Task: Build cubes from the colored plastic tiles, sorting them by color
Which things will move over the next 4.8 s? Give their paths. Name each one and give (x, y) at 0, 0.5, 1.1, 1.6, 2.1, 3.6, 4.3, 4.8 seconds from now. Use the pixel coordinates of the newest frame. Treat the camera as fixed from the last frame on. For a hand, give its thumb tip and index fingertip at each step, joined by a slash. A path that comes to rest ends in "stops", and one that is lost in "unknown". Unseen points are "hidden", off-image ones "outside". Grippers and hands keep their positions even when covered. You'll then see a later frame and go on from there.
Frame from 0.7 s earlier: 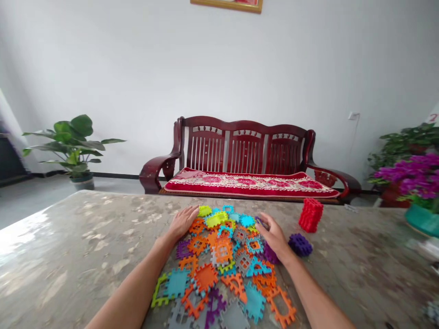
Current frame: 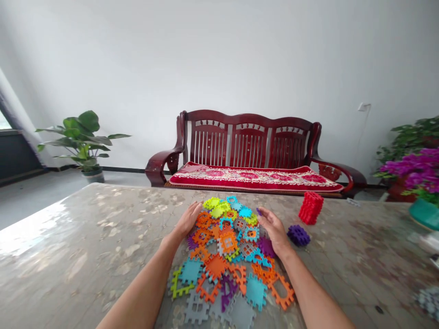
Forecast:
purple open-frame tile: (261, 213) (261, 212) (300, 225) (297, 232) stops
left hand: (200, 205)/(204, 203) (201, 215)/(203, 208) (191, 215)/(194, 212) stops
right hand: (259, 216)/(259, 209) (256, 215)/(259, 208) (296, 230)/(306, 219) (299, 240)/(307, 216) (310, 243)/(282, 218) (299, 236)/(306, 220) (266, 248)/(265, 225) (273, 248)/(272, 228)

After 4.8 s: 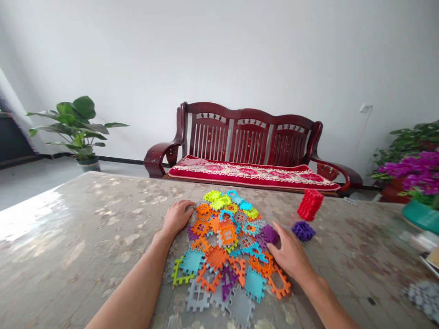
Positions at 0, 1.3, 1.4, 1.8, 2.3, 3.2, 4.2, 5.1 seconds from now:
solid purple square tile: (270, 235) (305, 229) (303, 229) (307, 228) (278, 230) stops
right hand: (272, 241)/(271, 222) (302, 229)/(309, 217) (300, 232)/(309, 217) (305, 230)/(315, 218) (277, 234)/(279, 219) (228, 234)/(226, 236) (215, 211)/(213, 212) (211, 209)/(212, 204)

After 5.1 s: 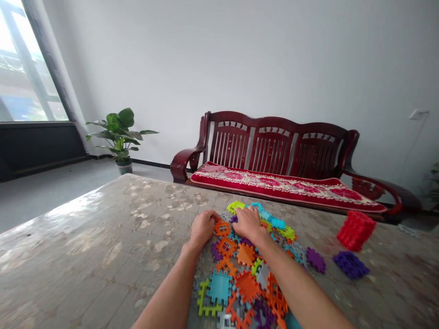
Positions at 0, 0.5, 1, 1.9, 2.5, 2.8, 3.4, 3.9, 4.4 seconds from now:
purple lattice tile: (234, 220) (259, 220) (308, 259) (310, 265) (314, 259) (315, 258) (319, 257) (359, 259) (351, 261)
left hand: (211, 221)/(218, 220) (216, 217)/(220, 214) (236, 227)/(235, 216) (223, 236)/(224, 226) (224, 233)/(226, 225) (226, 234)/(227, 224) (224, 235)/(226, 226) (223, 232)/(225, 226) (224, 231)/(225, 227)
right hand: (237, 223)/(237, 216) (259, 224)/(260, 203) (307, 263)/(308, 243) (305, 265)/(308, 245) (306, 259)/(311, 241) (306, 259)/(312, 242) (312, 259)/(316, 241) (349, 258)/(363, 245) (342, 264)/(365, 250)

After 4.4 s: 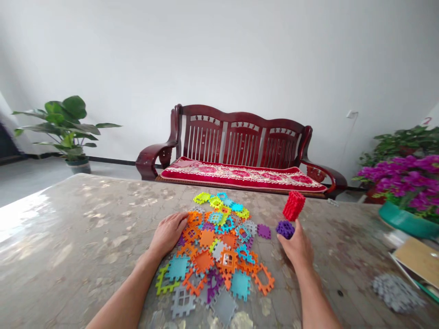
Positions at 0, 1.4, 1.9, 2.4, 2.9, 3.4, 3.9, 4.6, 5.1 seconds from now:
left hand: (186, 220)/(190, 216) (182, 222)/(188, 218) (178, 219)/(183, 216) (173, 222)/(182, 217) (173, 226)/(183, 223) (179, 234)/(185, 227) (177, 232)/(175, 236) (173, 234)/(181, 232) (181, 231)/(185, 225)
right hand: (281, 232)/(297, 220) (215, 249)/(212, 235) (225, 238)/(221, 229) (215, 250)/(213, 253) (235, 232)/(230, 232) (235, 233)/(231, 230) (254, 220)/(247, 222) (255, 224)/(251, 221) (238, 228)/(232, 220)

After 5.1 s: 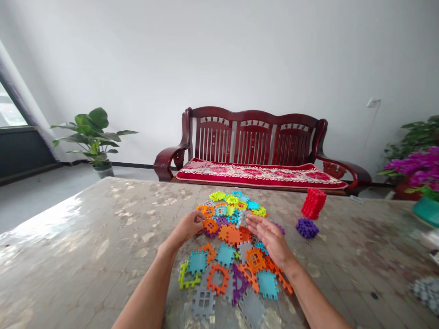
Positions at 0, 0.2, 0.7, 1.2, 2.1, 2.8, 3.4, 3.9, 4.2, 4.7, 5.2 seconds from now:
left hand: (201, 228)/(205, 223) (199, 220)/(201, 217) (184, 216)/(189, 211) stops
right hand: (258, 225)/(251, 217) (251, 232)/(245, 228) (219, 311)/(210, 261) (243, 236)/(235, 229) (215, 270)/(207, 268) (263, 227)/(255, 224) (260, 231)/(258, 222) (257, 229)/(250, 220) (272, 224)/(267, 215) (275, 228)/(268, 220) (282, 231)/(277, 216)

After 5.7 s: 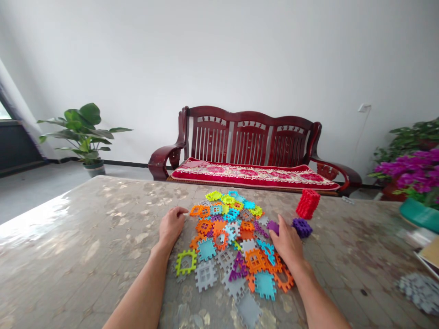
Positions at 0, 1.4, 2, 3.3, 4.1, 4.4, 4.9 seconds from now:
solid purple square tile: (273, 228) (269, 227) hidden (262, 229) stops
purple cutout tile: (217, 218) (217, 218) (217, 218) (215, 219) (257, 219) (258, 221) (268, 218)
right hand: (273, 229)/(278, 216) (270, 230)/(272, 217) (259, 230)/(254, 221) (221, 222)/(214, 217) (264, 221)/(259, 217) (262, 226)/(257, 218) (273, 221)/(273, 215)

